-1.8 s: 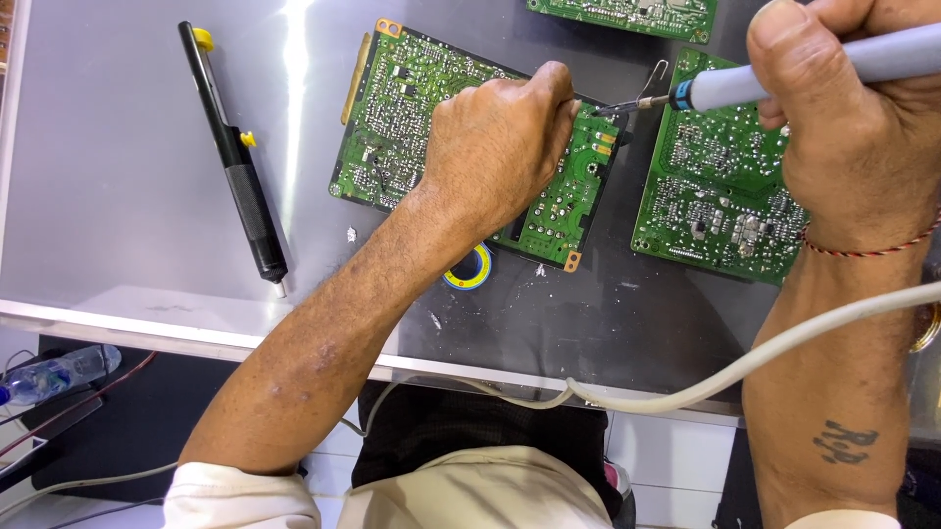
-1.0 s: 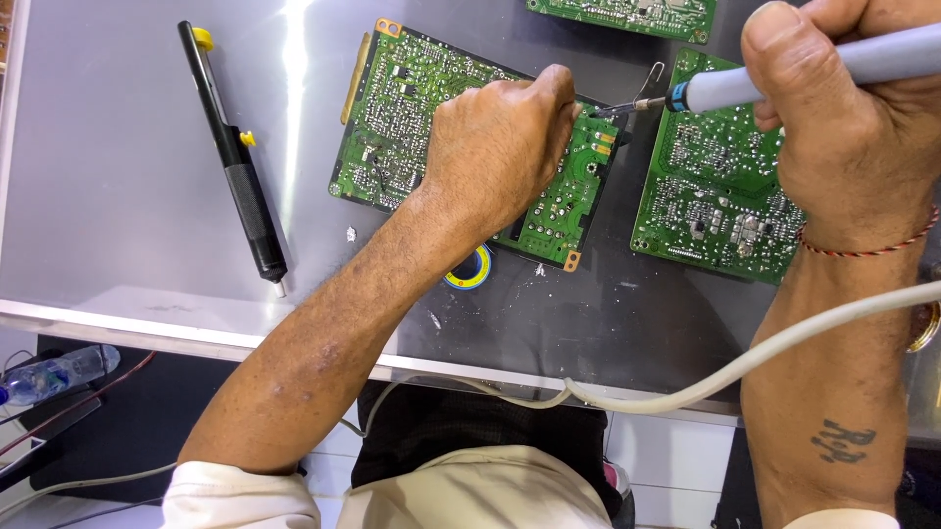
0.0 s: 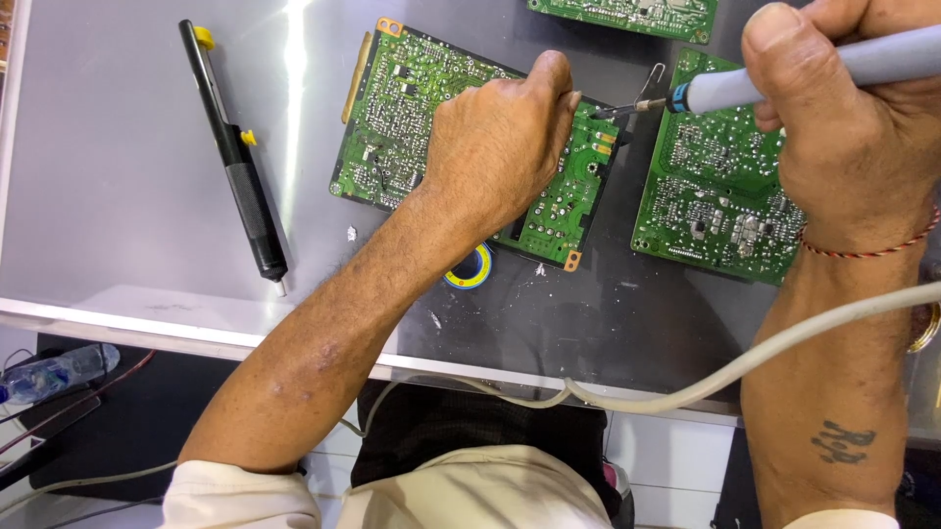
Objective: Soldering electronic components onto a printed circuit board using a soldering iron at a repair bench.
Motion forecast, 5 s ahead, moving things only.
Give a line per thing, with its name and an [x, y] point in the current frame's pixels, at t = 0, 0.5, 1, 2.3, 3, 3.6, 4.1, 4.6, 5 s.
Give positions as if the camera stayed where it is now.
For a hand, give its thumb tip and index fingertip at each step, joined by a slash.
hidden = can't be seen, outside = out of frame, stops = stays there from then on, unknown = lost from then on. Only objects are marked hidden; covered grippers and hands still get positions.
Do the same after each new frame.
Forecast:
grey-blue soldering iron: [841, 66] [845, 64] [839, 64] [840, 63] [844, 63] [853, 63] [837, 67] [900, 67] [928, 131]
thin piece of solder wire: [584, 98] [579, 97] [580, 96] [580, 97] [581, 97] [575, 93] [564, 91] [564, 99] [571, 131]
left hand: [571, 94]/[548, 93] [565, 100]/[545, 110] [561, 103]/[552, 105] [566, 101]/[546, 105] [566, 103]/[549, 103] [556, 79]/[535, 89] [533, 95]/[533, 85] [532, 105]/[538, 102] [533, 132]/[550, 131]
right hand: [769, 10]/[781, 64] [773, 9]/[790, 53] [769, 5]/[769, 63] [771, 4]/[771, 62] [772, 8]/[784, 57] [783, 9]/[795, 57] [765, 12]/[786, 50] [845, 8]/[841, 53] [895, 68]/[869, 96]

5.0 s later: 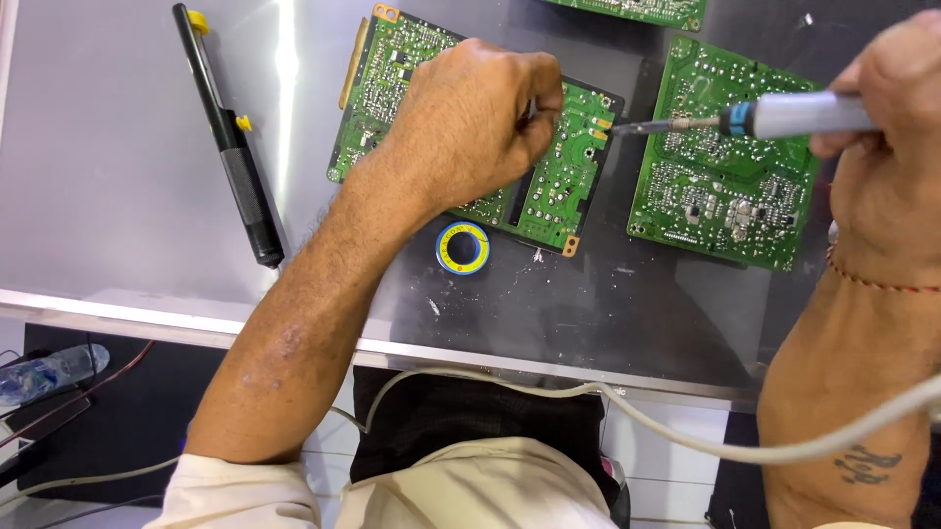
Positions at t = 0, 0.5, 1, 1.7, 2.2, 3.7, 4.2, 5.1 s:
grey-blue soldering iron: [915, 109] [851, 205] [842, 225] [835, 228] [839, 227] [831, 230] stops
thin piece of solder wire: [568, 115] [565, 163] [565, 159] [578, 168] stops
left hand: [529, 116]/[547, 115] [511, 154]/[522, 178] [518, 144]/[529, 161] [545, 154]/[556, 155] [538, 158]/[552, 165] [545, 160]/[553, 165] stops
right hand: [882, 48]/[857, 77] [815, 149]/[827, 178] [813, 168]/[812, 201] [802, 171]/[811, 201] [810, 173]/[811, 202] [799, 175]/[807, 203] stops

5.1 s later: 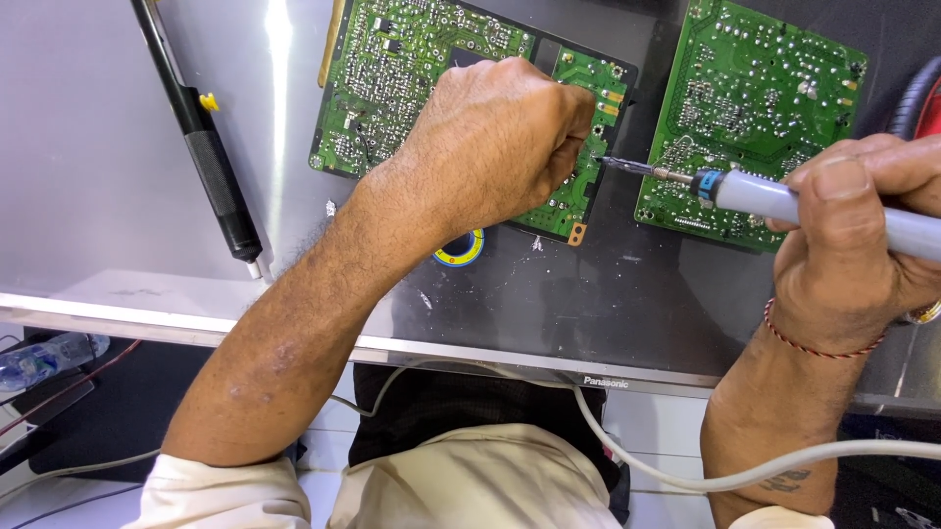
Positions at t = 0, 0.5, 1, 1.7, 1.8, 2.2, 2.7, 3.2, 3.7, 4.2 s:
grey-blue soldering iron: [869, 222] [879, 188] [874, 95] [884, 119] stops
right hand: [837, 160]/[848, 191] [830, 117]/[826, 150] [799, 30]/[816, 78] [816, 51]/[820, 73] [824, 53]/[828, 71] [814, 56]/[815, 85] [815, 55]/[821, 84] stops

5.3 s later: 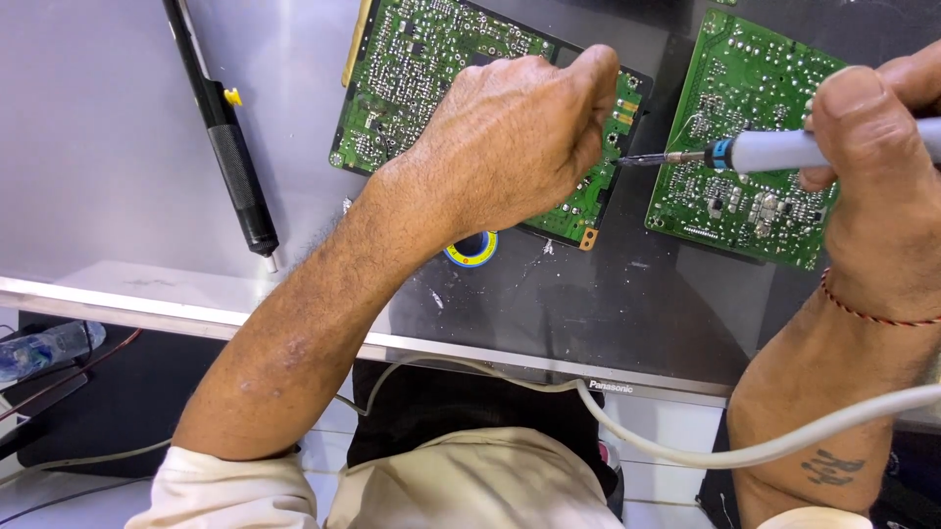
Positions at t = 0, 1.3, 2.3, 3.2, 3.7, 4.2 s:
grey-blue soldering iron: [900, 143] [939, 135] [940, 140] outside outside outside
left hand: [581, 119]/[587, 104] [568, 136]/[567, 149] [578, 144]/[577, 166] [595, 156]/[593, 158] [597, 131]/[589, 124] [586, 116]/[596, 98]
right hand: [836, 78]/[846, 88] [852, 82]/[849, 130] [850, 82]/[850, 151] [886, 67]/[881, 159] [894, 67]/[870, 153] [898, 82]/[895, 152]

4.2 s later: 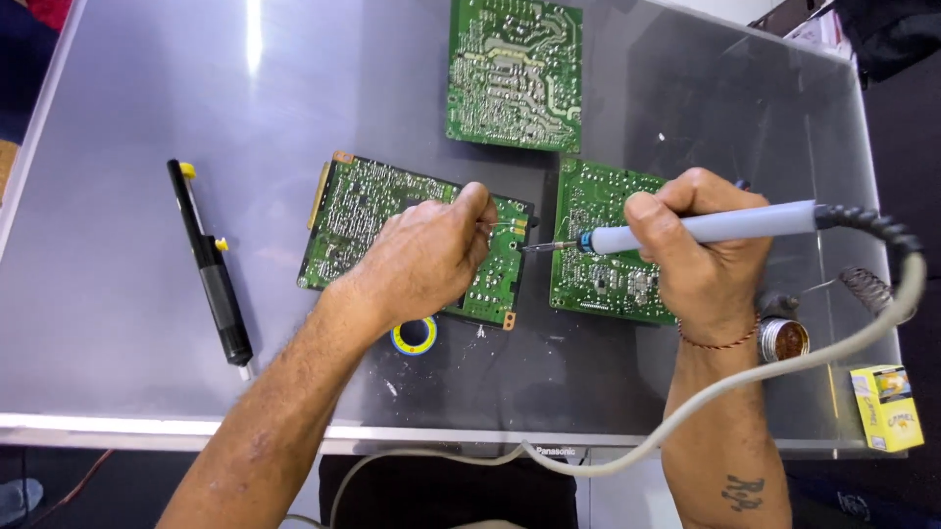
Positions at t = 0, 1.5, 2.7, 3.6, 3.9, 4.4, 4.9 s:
grey-blue soldering iron: [694, 229] [669, 244] [672, 249] [676, 248] [680, 249] [684, 244] [675, 246]
left hand: [479, 230]/[485, 218] [475, 253]/[484, 265] [464, 256]/[478, 260] [483, 257]/[470, 264] [484, 260]/[471, 262] [463, 251]/[477, 257] [465, 260]/[477, 267]
right hand: [639, 198]/[653, 236] [611, 216]/[623, 247] [620, 219]/[633, 249] [616, 220]/[630, 251] [618, 219]/[635, 254] [632, 219]/[639, 247] [622, 220]/[633, 242]

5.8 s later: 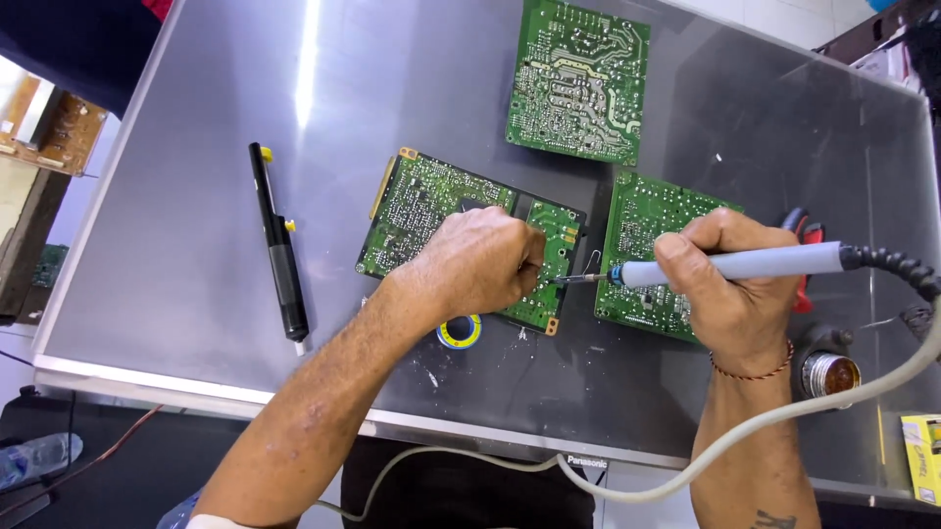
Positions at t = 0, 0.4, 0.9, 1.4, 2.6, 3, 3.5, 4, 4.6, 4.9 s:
grey-blue soldering iron: [720, 267] [725, 269] [723, 271] [722, 272] [747, 272] [727, 275] [724, 273] [725, 274] [745, 271] [789, 258]
left hand: [512, 267]/[519, 278] [512, 268]/[519, 276] [513, 267]/[522, 277] [511, 269]/[519, 279] [516, 255]/[525, 263] [502, 251]/[515, 260] [506, 255]/[515, 262] [507, 256]/[513, 265] [508, 253]/[517, 264] [520, 237]/[526, 241]
right hand: [670, 236]/[681, 272] [674, 240]/[687, 278] [673, 241]/[683, 275] [669, 240]/[683, 280] [702, 240]/[703, 264] [678, 242]/[685, 276] [672, 239]/[682, 273] [674, 240]/[684, 276] [696, 238]/[703, 264] [749, 212]/[750, 246]

